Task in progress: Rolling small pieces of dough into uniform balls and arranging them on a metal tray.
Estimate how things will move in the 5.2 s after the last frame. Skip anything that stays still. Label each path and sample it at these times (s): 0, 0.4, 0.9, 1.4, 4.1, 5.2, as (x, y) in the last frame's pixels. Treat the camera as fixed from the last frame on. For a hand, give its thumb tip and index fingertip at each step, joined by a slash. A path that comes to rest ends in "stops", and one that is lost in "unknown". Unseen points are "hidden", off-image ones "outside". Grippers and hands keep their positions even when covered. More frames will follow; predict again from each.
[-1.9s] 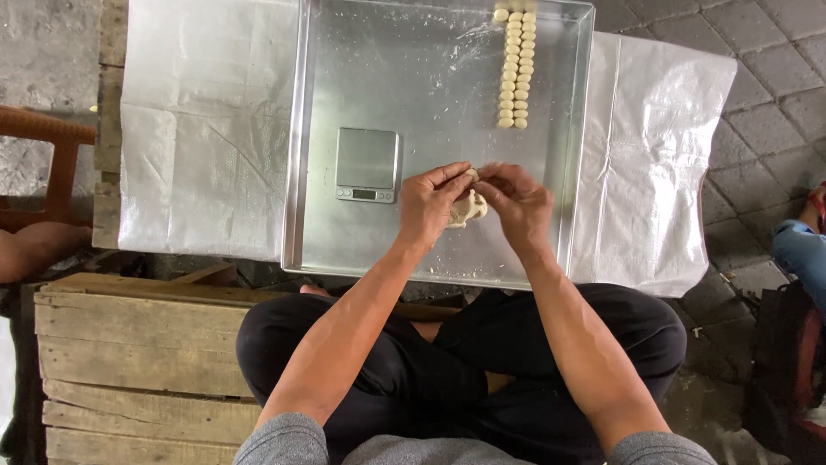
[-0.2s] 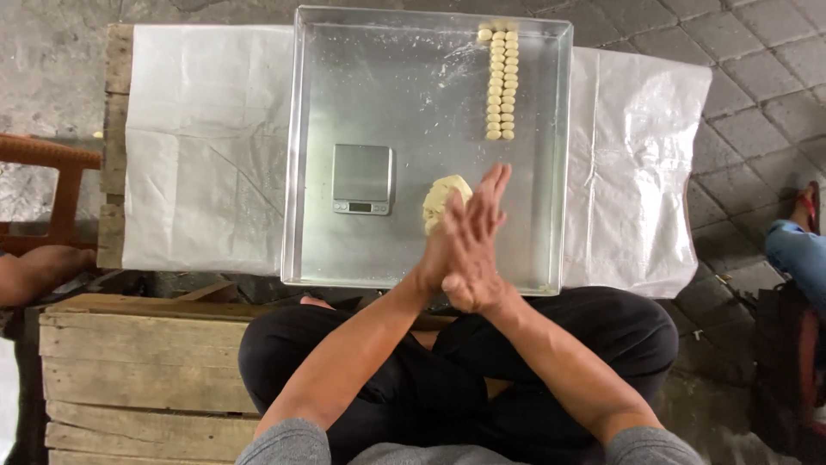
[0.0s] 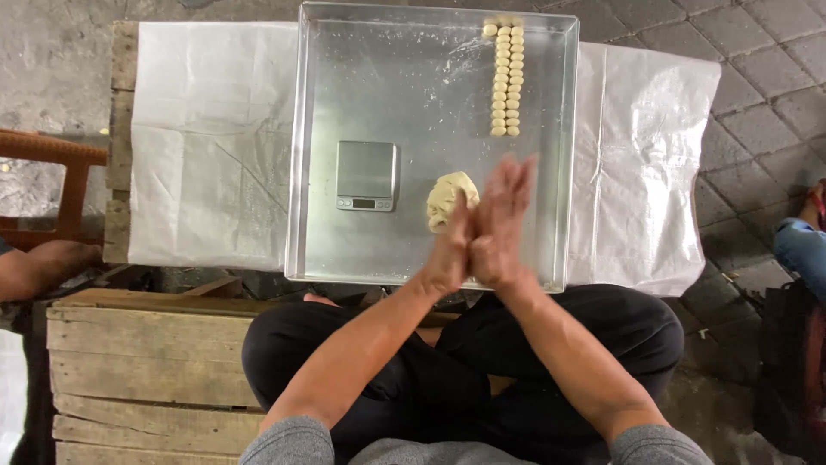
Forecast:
large lump of dough: (450, 201) (450, 201) (450, 201) (450, 201) (450, 201) (468, 239)
left hand: (462, 190)/(508, 172) (456, 258)/(470, 209) (475, 179)/(493, 165) (477, 170)/(498, 173) (443, 160)/(462, 156) (300, 419)/(266, 396)
right hand: (492, 239)/(507, 162) (485, 228)/(505, 168) (483, 246)/(493, 178) (505, 218)/(512, 152) (492, 45)/(493, 26) (441, 251)/(470, 227)

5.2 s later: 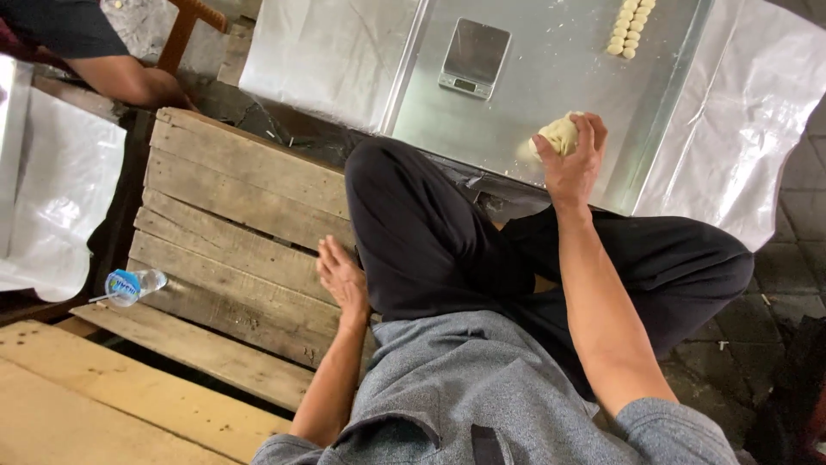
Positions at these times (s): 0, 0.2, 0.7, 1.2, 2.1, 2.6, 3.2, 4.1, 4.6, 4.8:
large lump of dough: (558, 137) (557, 145) (557, 145) (557, 148) (558, 134) (553, 134) (541, 121) (544, 114) (543, 113) (550, 99)
smartphone with blue screen: hidden hidden hidden (364, 279) (368, 298) (368, 298) hidden hidden hidden hidden
left hand: (351, 265)/(329, 234) (371, 283)/(354, 249) (382, 273)/(353, 242) (379, 274)/(342, 255) (385, 122)/(367, 98) (519, 139)/(522, 113) (506, 181)/(504, 169) (529, 193)/(523, 197) stops
right hand: (533, 136)/(569, 119) (530, 145)/(567, 128) (536, 144)/(566, 128) (534, 145)/(564, 132) (542, 148)/(572, 121) (552, 139)/(579, 104) (546, 98)/(549, 94) (553, 89)/(552, 81) (526, 109)/(540, 91) (544, 77)/(560, 80)

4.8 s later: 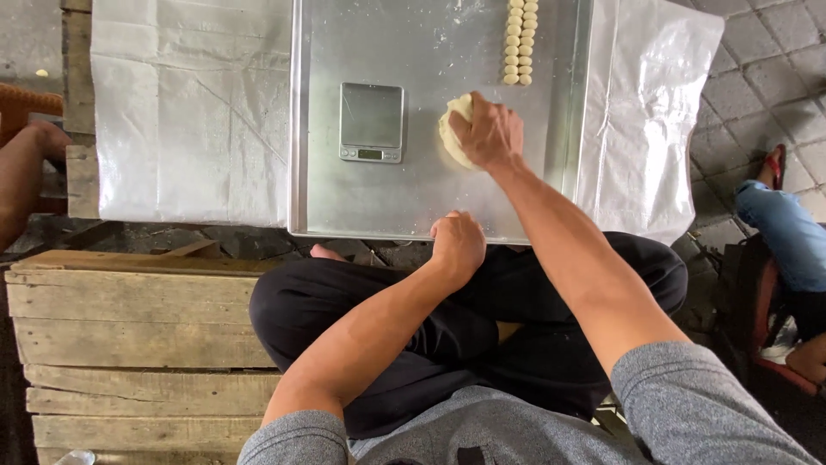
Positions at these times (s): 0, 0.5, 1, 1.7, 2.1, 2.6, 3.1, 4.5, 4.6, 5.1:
large lump of dough: (461, 129) (451, 154) (463, 145) (455, 161) (439, 171) (439, 161) (446, 150) (439, 154) (438, 158) (439, 145)
right hand: (449, 117)/(466, 114) (453, 147)/(437, 129) (448, 173)/(436, 137) (436, 170)/(448, 161) (408, 186)/(432, 171) (415, 159)/(434, 147) (453, 108)/(457, 126) (425, 144)/(439, 144) (435, 142)/(438, 144) (436, 112)/(449, 134)

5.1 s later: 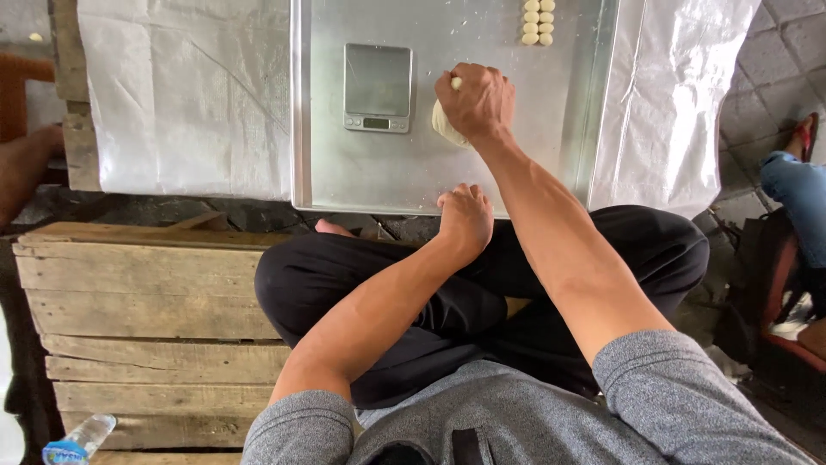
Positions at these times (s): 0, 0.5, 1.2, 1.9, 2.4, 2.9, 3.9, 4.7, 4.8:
large lump of dough: (453, 114) (455, 126) (484, 125) (504, 105) (483, 107) (467, 111) (467, 120) (470, 154) (475, 157)
left hand: (474, 224)/(474, 202) (476, 216)/(461, 205) (520, 164)/(511, 107) (540, 98)/(496, 94) (507, 129)/(481, 88) (488, 96)/(456, 91) (502, 133)/(475, 104) (488, 101)/(462, 131) (491, 110)/(466, 128)
right hand: (450, 77)/(464, 101) (457, 95)/(454, 96) (591, 105)/(626, 81) (587, 99)/(616, 88) (582, 101)/(612, 93) (578, 101)/(609, 95) stops

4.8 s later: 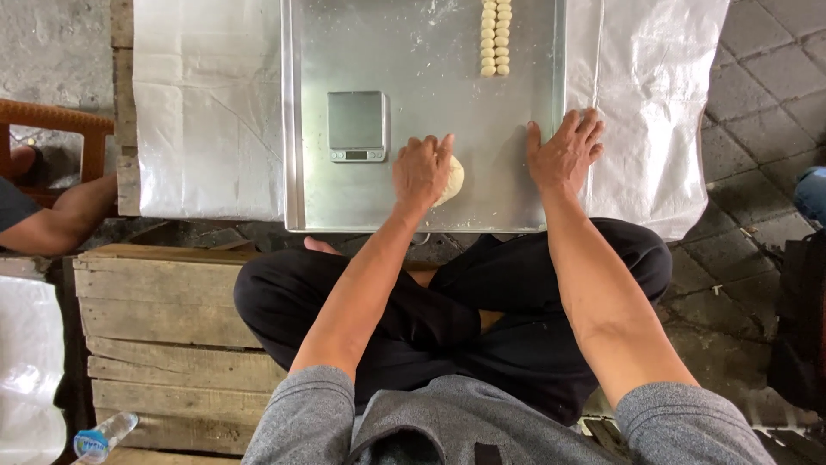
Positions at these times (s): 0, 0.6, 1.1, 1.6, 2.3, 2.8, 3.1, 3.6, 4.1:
large lump of dough: (443, 178) (436, 164) (433, 149) (443, 144) (430, 106) stops
left hand: (449, 136)/(436, 154) (463, 192)/(444, 136) (470, 172)/(444, 143) (467, 175)/(461, 125) (465, 134)/(440, 95) (462, 143)/(450, 102) stops
right hand: (533, 125)/(571, 116) (535, 125)/(573, 116) (535, 123)/(572, 113) (533, 121)/(571, 104) (450, 122)/(462, 114) (451, 126)/(462, 122) (452, 123)/(464, 110) (449, 122)/(458, 114) (451, 129)/(458, 121)

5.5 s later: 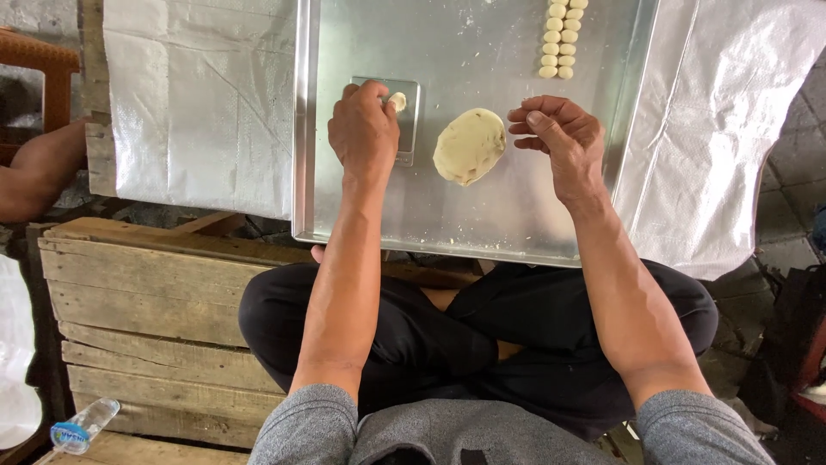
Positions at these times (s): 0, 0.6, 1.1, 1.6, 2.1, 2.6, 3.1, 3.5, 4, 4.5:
small dough ball: (398, 101) (485, 115) (512, 133) stops
left hand: (385, 106)/(384, 98) (485, 128)/(481, 117) (512, 144)/(511, 122) (516, 131)/(511, 113) (505, 122)/(508, 116) (509, 123)/(518, 119) (508, 124)/(515, 112) (507, 119)/(511, 113) (510, 120)/(509, 104) (508, 115)/(517, 127)
right hand: (532, 113)/(523, 107) (498, 133)/(508, 115) (519, 120)/(523, 121) (512, 129)/(513, 123) (514, 127)/(518, 124) (510, 133)/(519, 122) (523, 126)/(521, 128) (522, 133)/(524, 131) (505, 133)/(519, 120) (515, 135)/(524, 126)

